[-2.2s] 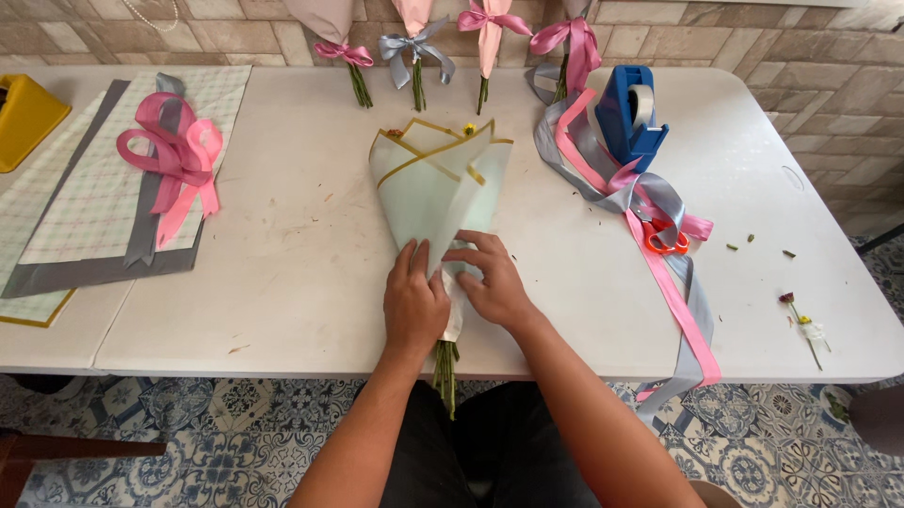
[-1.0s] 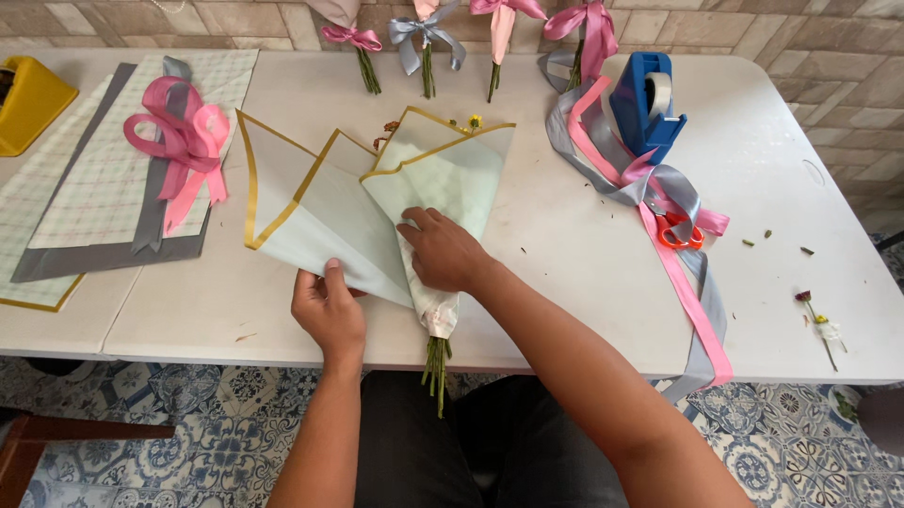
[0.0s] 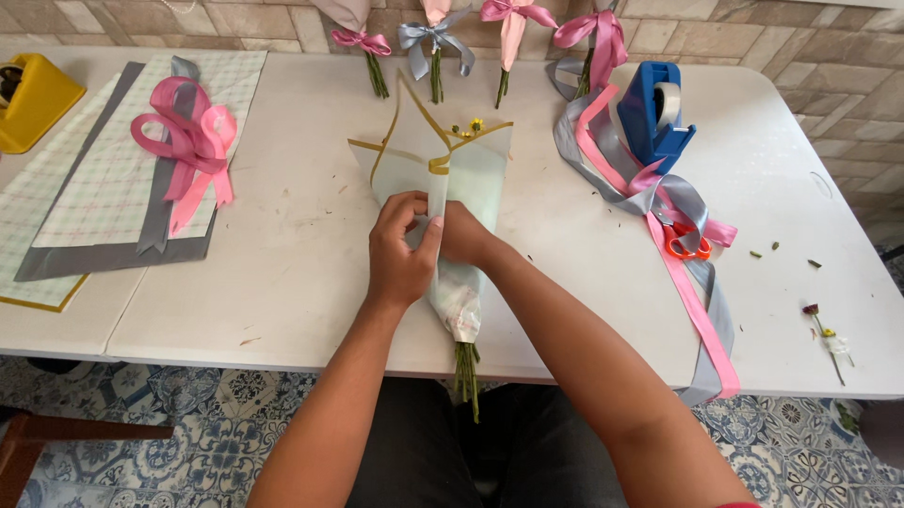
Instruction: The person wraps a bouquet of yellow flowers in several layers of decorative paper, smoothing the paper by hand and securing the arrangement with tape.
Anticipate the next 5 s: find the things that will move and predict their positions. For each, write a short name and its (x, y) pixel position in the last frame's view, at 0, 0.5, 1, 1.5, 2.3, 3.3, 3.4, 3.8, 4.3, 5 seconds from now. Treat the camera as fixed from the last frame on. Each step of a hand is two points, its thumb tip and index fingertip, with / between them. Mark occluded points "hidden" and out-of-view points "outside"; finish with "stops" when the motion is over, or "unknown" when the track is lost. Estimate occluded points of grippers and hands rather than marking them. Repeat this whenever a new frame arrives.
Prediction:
bouquet in mint-green gold-edged paper: (444, 219) (449, 223) (450, 219) (445, 217) (459, 213) (462, 218) (464, 220) (464, 216) (469, 219) (461, 209)
left hand: (440, 219)/(435, 218) (424, 234)/(429, 212) (469, 264)/(420, 203) (453, 269)/(396, 217) (461, 270)/(440, 231) (477, 270)/(448, 234) (479, 273)/(448, 233) (485, 272)/(481, 237) (465, 316)/(433, 250) (472, 308)/(429, 250)
right hand: (416, 236)/(416, 239) (448, 190)/(435, 198) (474, 165)/(438, 183) (404, 234)/(442, 163) (484, 233)/(489, 232) (515, 254)/(523, 248) (516, 256)/(534, 244) (515, 258)/(519, 250) (511, 257)/(511, 250) (500, 228)/(497, 229)

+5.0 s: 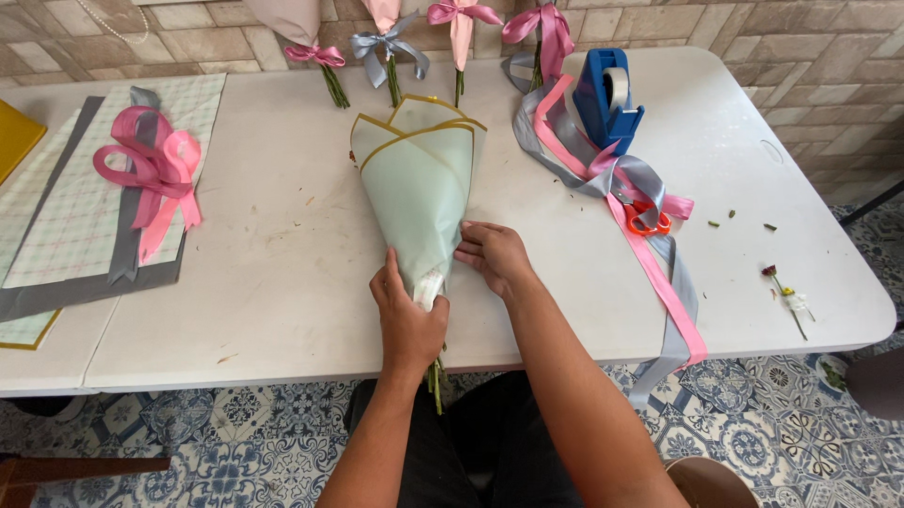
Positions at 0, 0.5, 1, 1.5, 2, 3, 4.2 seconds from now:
bouquet in mint-green gold-edged paper: (420, 209) (423, 210) (426, 206) (430, 201) (428, 215) (426, 219) (446, 216)
left hand: (438, 303)/(391, 251) (434, 299)/(387, 251) (441, 304)/(396, 252) (447, 315)/(411, 257) (456, 292)/(406, 251) (438, 291)/(399, 271) (408, 259)/(396, 251)
right hand: (460, 224)/(459, 226) (465, 224)/(468, 227) (464, 228)/(472, 226) (485, 209)/(460, 217) (436, 244)/(447, 229) (459, 246)/(481, 228) (476, 245)/(486, 247)

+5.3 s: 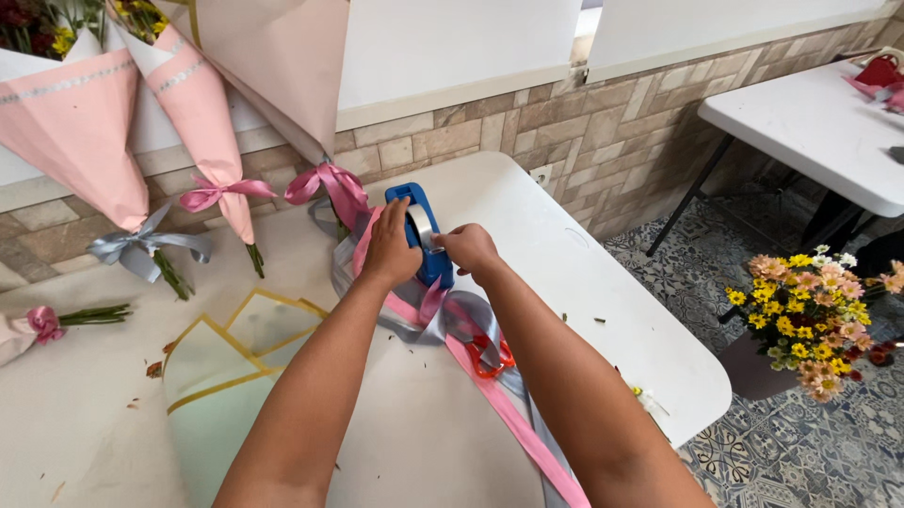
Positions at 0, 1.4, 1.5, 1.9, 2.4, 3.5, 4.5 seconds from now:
piece of clear tape: (435, 243) (438, 251) (436, 250) (435, 249) (442, 264) (382, 469) hidden
left hand: (410, 250)/(407, 200) (423, 245)/(425, 205) (422, 246)/(424, 205) (418, 245)/(421, 203) (408, 252)/(422, 205) (380, 467)/(374, 441) outside
right hand: (432, 238)/(444, 243) (439, 258)/(445, 265) (438, 258)/(445, 264) (439, 258)/(442, 257) (442, 270)/(446, 274) (393, 477)/(392, 472) outside/(332, 447)

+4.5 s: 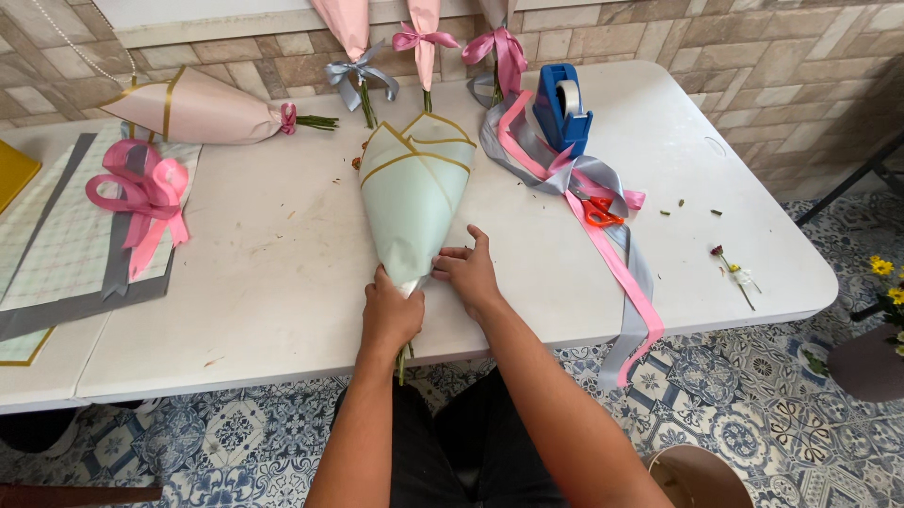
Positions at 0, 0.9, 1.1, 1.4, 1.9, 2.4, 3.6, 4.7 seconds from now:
bouquet in mint-green gold-edged paper: (412, 214) (411, 209) (395, 220) (390, 238) (389, 234) (386, 232) (384, 229) (394, 219)
piece of clear tape: hidden hidden hidden hidden (440, 222) (417, 246) (425, 259) hidden
left hand: (418, 295)/(381, 268) (434, 293)/(441, 279) (452, 287)/(444, 317) (383, 268)/(374, 245) (417, 274)/(416, 247) (422, 281)/(405, 242) (424, 276)/(412, 248) (431, 337)/(443, 326)
right hand: (438, 259)/(473, 229) (422, 254)/(470, 207) (422, 253)/(452, 208) (413, 261)/(434, 219) (444, 228)/(444, 230) (415, 253)/(420, 257) (429, 261)/(444, 259) (435, 294)/(430, 268)

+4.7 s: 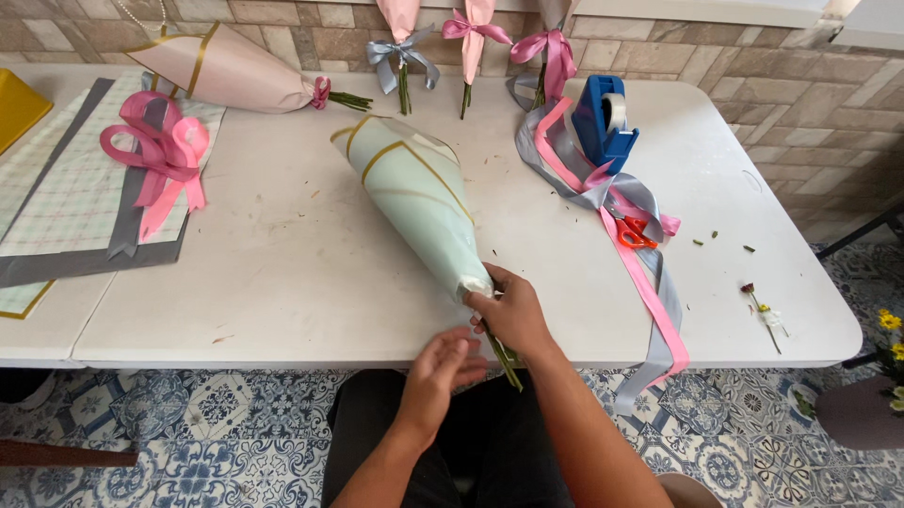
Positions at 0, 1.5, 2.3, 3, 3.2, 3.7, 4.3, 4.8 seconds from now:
bouquet in mint-green gold-edged paper: (425, 212) (441, 212) (445, 201) (438, 178) (432, 166) (434, 164) (463, 162) (458, 156)
left hand: (462, 342)/(472, 331) (481, 282)/(483, 284) (478, 280)/(482, 284) (467, 260)/(466, 265) (478, 263)/(467, 247) (483, 258)/(468, 241) (502, 299)/(494, 303) (492, 286)/(485, 289)
right hand: (469, 297)/(464, 269) (444, 322)/(445, 340) (441, 335)/(443, 342) (441, 341)/(439, 335) (465, 305)/(450, 306) (473, 306)/(452, 320) (483, 323)/(465, 354) (498, 303)/(492, 288)

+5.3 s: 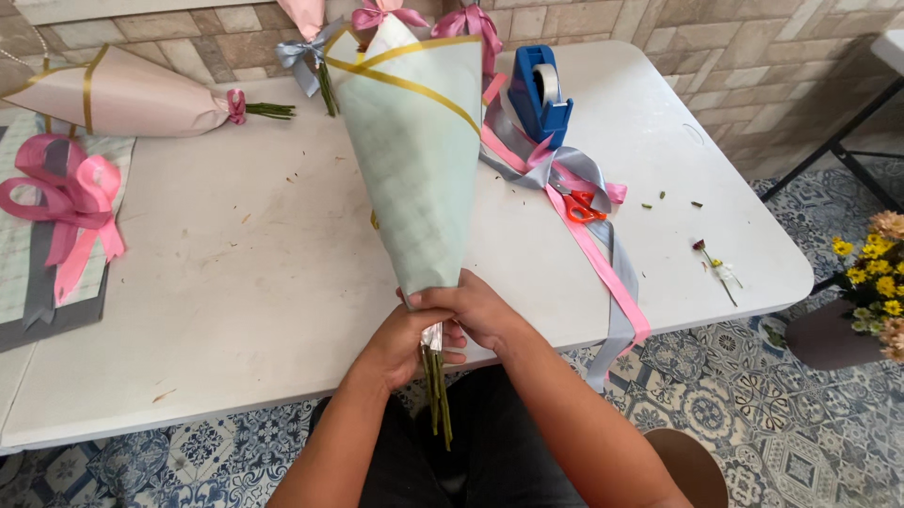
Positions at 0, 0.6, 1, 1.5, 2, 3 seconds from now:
bouquet in mint-green gold-edged paper: (415, 176) (403, 168) (399, 155) (353, 162) (350, 167) (371, 161)
long silver-grey satin ribbon: (568, 169) (568, 169) (568, 169) (573, 170) (482, 229) (467, 240)
left hand: (462, 306)/(455, 312) (446, 310)/(419, 321) (443, 296)/(419, 301) (413, 271)/(390, 290) (411, 268)/(391, 286) (416, 275)/(394, 294)
right hand: (411, 310)/(412, 300) (387, 315)/(394, 314) (396, 289)/(401, 269) (522, 188)/(521, 181) (482, 233)/(478, 234) (447, 219)/(456, 212)

